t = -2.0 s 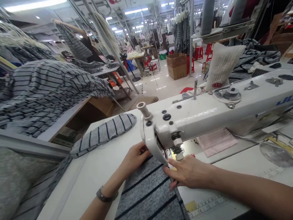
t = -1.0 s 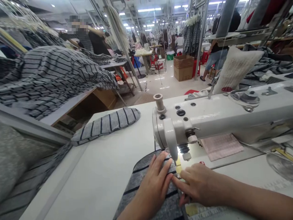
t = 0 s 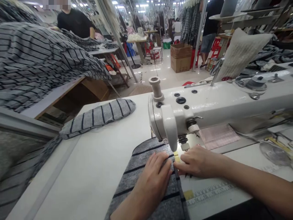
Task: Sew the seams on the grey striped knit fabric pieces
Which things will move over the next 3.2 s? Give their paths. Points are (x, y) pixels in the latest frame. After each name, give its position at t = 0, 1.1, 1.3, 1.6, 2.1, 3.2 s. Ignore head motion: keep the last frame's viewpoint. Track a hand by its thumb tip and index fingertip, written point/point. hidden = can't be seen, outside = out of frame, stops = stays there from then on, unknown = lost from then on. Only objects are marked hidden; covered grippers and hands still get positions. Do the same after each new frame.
grey striped knit garment panel: (142, 180) (148, 175) (148, 172) (150, 174) (129, 180) (111, 160)
left hand: (167, 169)/(173, 165) (165, 154)/(170, 150) (166, 152)/(170, 150) (166, 154)/(170, 150) (132, 143)/(143, 141) (166, 157)/(171, 150)
right hand: (179, 170)/(181, 166) (180, 160)/(174, 156) (180, 151)/(179, 152) (181, 138)/(185, 141) (181, 144)/(184, 145) (184, 145)/(187, 146)

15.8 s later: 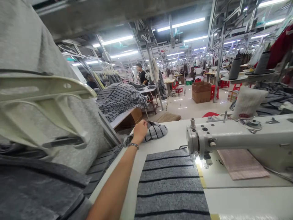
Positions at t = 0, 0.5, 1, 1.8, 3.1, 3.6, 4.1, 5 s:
grey striped knit garment panel: (169, 186) (169, 186) (169, 186) (169, 186) (167, 179) (163, 160) (160, 166) (198, 185)
rounded grey striped pocket piece: (151, 130) (208, 215) (213, 205) (218, 215) (183, 187) (186, 187) (185, 191) (219, 195)

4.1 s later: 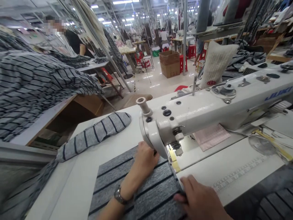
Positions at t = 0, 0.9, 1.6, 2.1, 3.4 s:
grey striped knit garment panel: (114, 183) (175, 182) (176, 182) (127, 198) (124, 180)
rounded grey striped pocket piece: (158, 191) (193, 180) (194, 185) (161, 192) (154, 194)
left hand: (157, 149)/(159, 153) (169, 159)/(164, 154) (169, 159)/(164, 150) (154, 155)/(155, 149) (137, 184)/(138, 180)
right hand: (182, 195)/(180, 191) (189, 147)/(182, 152) (187, 149)/(184, 151) (178, 176)/(171, 170) outside

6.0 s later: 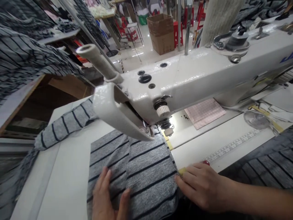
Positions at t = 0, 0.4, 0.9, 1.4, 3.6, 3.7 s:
grey striped knit garment panel: (112, 171) (112, 170) (105, 177) (108, 182) (112, 151) (118, 149)
rounded grey striped pocket piece: (150, 177) (148, 175) (148, 171) (151, 171) (134, 144) (128, 138)
red-handled thread snips: (206, 163) (209, 175) (206, 173) (207, 166) hidden (195, 123)
left hand: (123, 188)/(109, 170) (121, 172)/(107, 155) (158, 157)/(160, 142) (164, 170)/(170, 164) (150, 145)/(156, 140) (147, 141)/(154, 136)
right hand: (186, 186)/(176, 182) (184, 192)/(173, 186) (176, 201)/(170, 195) (185, 187)/(176, 183) unknown

